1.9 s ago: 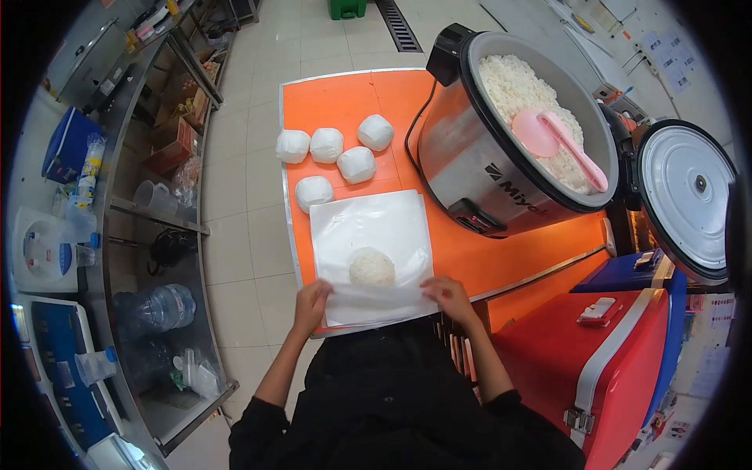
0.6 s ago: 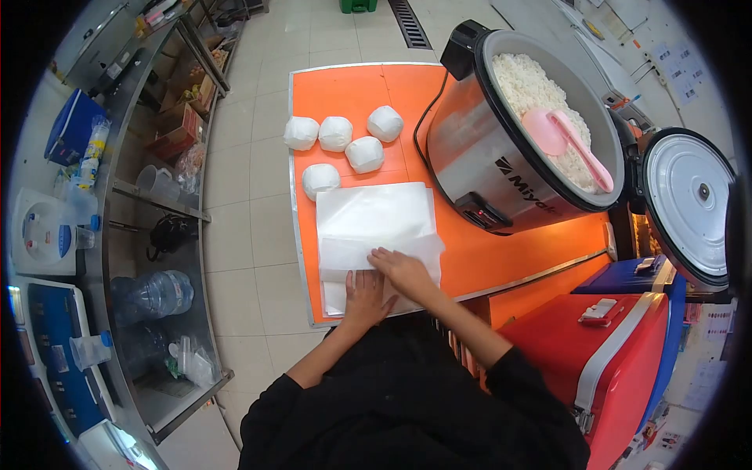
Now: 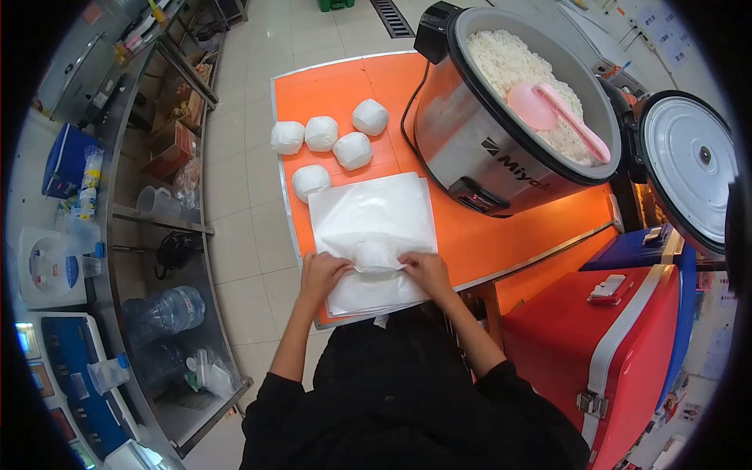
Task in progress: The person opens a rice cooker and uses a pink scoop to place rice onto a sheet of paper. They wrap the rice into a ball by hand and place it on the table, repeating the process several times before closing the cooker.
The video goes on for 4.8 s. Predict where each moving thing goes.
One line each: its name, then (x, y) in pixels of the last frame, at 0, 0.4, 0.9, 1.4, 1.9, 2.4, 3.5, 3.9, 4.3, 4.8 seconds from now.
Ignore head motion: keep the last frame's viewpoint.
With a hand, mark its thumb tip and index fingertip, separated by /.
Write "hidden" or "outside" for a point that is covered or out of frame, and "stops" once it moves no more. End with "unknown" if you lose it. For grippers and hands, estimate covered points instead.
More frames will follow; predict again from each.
pink rice scoop: (543, 108) (543, 108) (543, 108) (543, 108) (535, 106) (542, 60) (511, 100) (500, 145) (517, 140) (523, 74)
white paper wrap with rice: (376, 255) (375, 250) (374, 254) (362, 235) (323, 82) (324, 101) stops
left hand: (351, 266)/(347, 261) (354, 242)/(362, 230) (372, 278)/(353, 249) (358, 247)/(349, 231) (332, 77)/(324, 86) (362, 200)/(360, 175) (391, 273)/(388, 244) (502, 159)/(458, 97) (482, 161)/(453, 104) (372, 290)/(367, 253)
right hand: (404, 270)/(404, 250) (398, 228)/(397, 219) (383, 277)/(398, 243) (365, 240)/(372, 214) (539, 63)/(544, 45) (548, 32)/(556, 42) (538, 62)/(546, 80) (538, 106)/(533, 117) (546, 110)/(555, 124) (555, 54)/(557, 72)

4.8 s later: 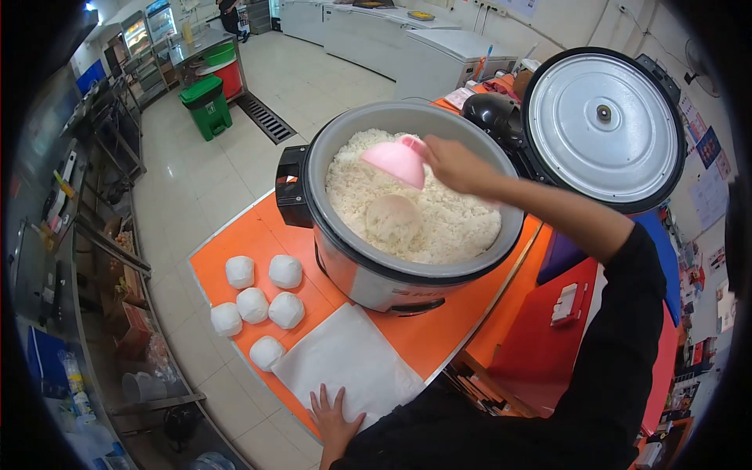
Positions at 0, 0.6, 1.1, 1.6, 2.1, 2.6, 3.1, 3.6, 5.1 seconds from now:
pink rice scoop: (397, 160) (418, 235) (420, 231) (440, 191) (364, 319) (357, 346) (346, 368) (423, 190) (423, 213)
white paper wrap with rice: (347, 369) (347, 369) (347, 366) (348, 368) (343, 384) (344, 381) (344, 381) (344, 381) (352, 385)
left hand: (364, 416)/(343, 391) (364, 416)/(342, 391) (367, 413)/(340, 389) (376, 393)/(349, 372) (400, 395)/(362, 369) (369, 410)/(320, 402) (367, 419)/(311, 402) (349, 436)/(337, 416) (356, 440)/(355, 431)
right hand: (414, 150)/(425, 161) (422, 212)/(436, 234) (426, 220)/(453, 217) (457, 201)/(472, 212) (350, 353)/(370, 380) (358, 352)/(366, 352) (358, 394)/(359, 376) (436, 207)/(433, 182) (415, 400)/(409, 398)

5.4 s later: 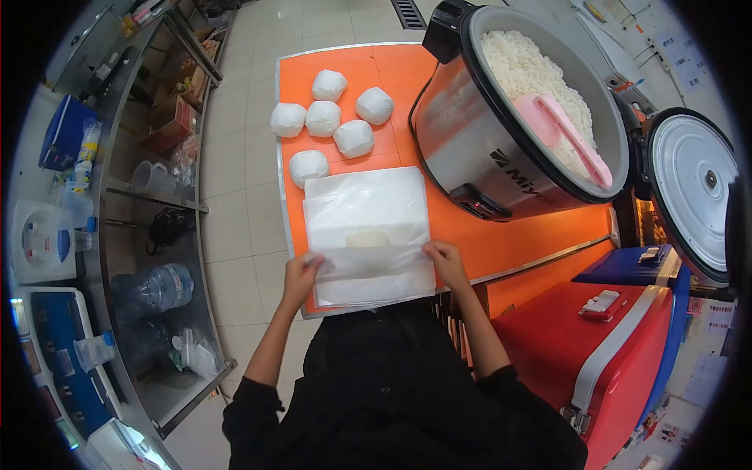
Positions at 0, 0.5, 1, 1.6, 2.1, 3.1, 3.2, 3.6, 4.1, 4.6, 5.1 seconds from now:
pink rice scoop: (546, 122) (546, 122) (546, 122) (546, 122) (546, 122) (546, 122) (546, 122) (546, 122) (546, 122) (565, 93) (600, 148)
white paper wrap with rice: (369, 246) (366, 234) (367, 240) (370, 254) (371, 249) (372, 240) (367, 245) (380, 185) (368, 88) stops
left hand: (323, 261)/(324, 266) (379, 284)/(372, 257) (403, 277)/(371, 243) (359, 281)/(348, 254) (344, 240)/(343, 226) (373, 263)/(350, 233) (365, 256)/(354, 234) (345, 219)/(331, 202) (338, 242)/(331, 209) (394, 269)/(408, 256) (398, 274)/(404, 257)
right hand: (423, 250)/(420, 254) (364, 205)/(368, 188) (369, 230)/(360, 222) (387, 281)/(390, 256) (399, 235)/(406, 216) (379, 237)/(383, 220) (376, 243)/(379, 221) (378, 186)/(385, 184) (378, 121)/(384, 108) (584, 94)/(584, 82) (604, 128)/(601, 128)

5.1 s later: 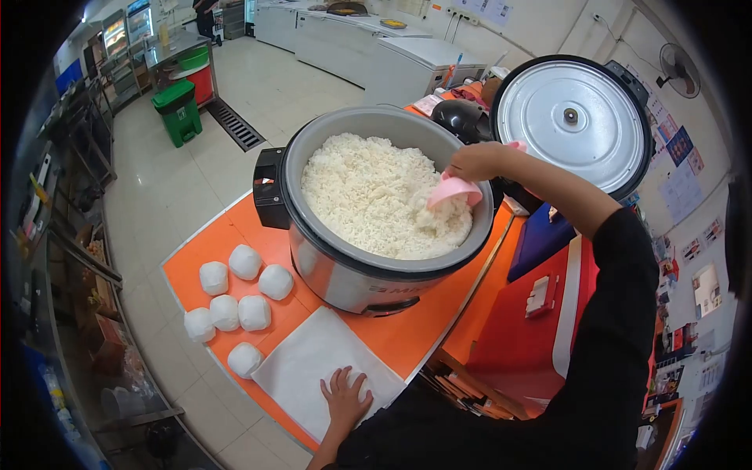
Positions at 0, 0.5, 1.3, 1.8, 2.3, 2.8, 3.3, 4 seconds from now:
pink rice scoop: (455, 193) (422, 208) (397, 236) (394, 234) (420, 198) (349, 312) (324, 354) (326, 369)
left hand: (368, 394)/(363, 379) (367, 393)/(362, 378) (368, 397)/(363, 375) (383, 396)/(374, 371) (383, 398)/(374, 372) (388, 396)/(374, 370) (369, 405)/(347, 389) (349, 421)/(289, 409)
right hand: (448, 175)/(446, 173) (423, 198)/(437, 199) (393, 214)/(408, 220) (394, 210)/(417, 229) (434, 201)/(447, 206) (356, 342)/(365, 364) (325, 362)/(331, 351) (335, 398)/(338, 376)

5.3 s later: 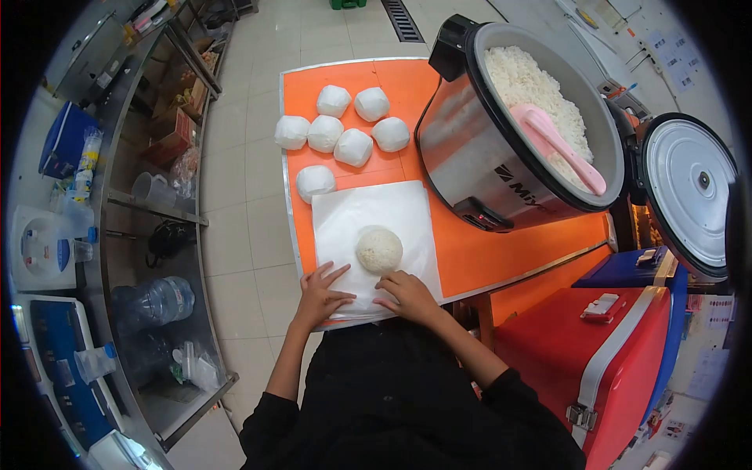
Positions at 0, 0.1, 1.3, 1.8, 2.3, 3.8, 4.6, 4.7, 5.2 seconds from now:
white paper wrap with rice: (378, 250) (378, 250) (380, 258) (379, 256) (374, 251) (381, 253) (385, 247) (386, 244) (374, 191)
left hand: (350, 304)/(352, 296) (351, 300)/(352, 294) (326, 269)/(325, 274) (328, 259)/(320, 261) (413, 300)/(390, 266) (359, 241)/(368, 232) (392, 277)/(364, 244) (399, 274)/(363, 237) (360, 221)/(341, 209)
right hand: (377, 299)/(380, 286) (377, 305)/(381, 287) (428, 264)/(430, 265) (425, 251)/(434, 248) (373, 223)/(373, 198) (406, 241)/(402, 235) (389, 253)/(399, 230) (390, 248)/(397, 228) (367, 201)/(383, 179)

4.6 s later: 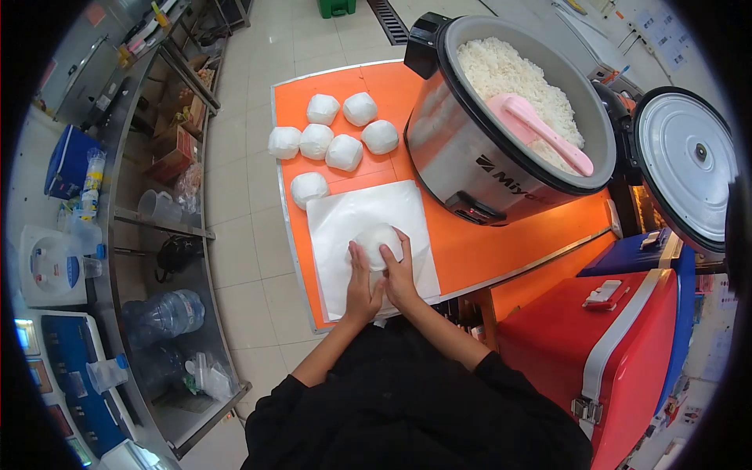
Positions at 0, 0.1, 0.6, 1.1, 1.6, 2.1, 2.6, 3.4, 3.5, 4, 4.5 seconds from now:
pink rice scoop: (522, 120) (522, 120) (522, 120) (522, 120) (533, 99) (545, 138) (519, 113) (519, 125) (529, 123) (497, 114) (523, 124)
white paper wrap with rice: (377, 247) (375, 243) (364, 193) (368, 156) stops
left hand: (385, 275)/(356, 245) (388, 271)/(352, 237) (351, 223)/(333, 213) (376, 278)/(384, 254) (422, 302)/(424, 269) (414, 294)/(424, 268) (399, 292)/(415, 268) (395, 288)/(413, 273) (396, 287)/(414, 272) (402, 293)/(419, 274) (412, 294)/(420, 272)
right hand: (380, 252)/(390, 229) (379, 246)/(387, 227) (357, 203)/(372, 181) (407, 126)/(411, 97) (551, 95)/(552, 83) (556, 114)/(564, 127) (539, 84)/(551, 90) (536, 115)/(548, 138) (545, 118)/(562, 127) (518, 110)/(518, 125) (544, 120)/(548, 145)

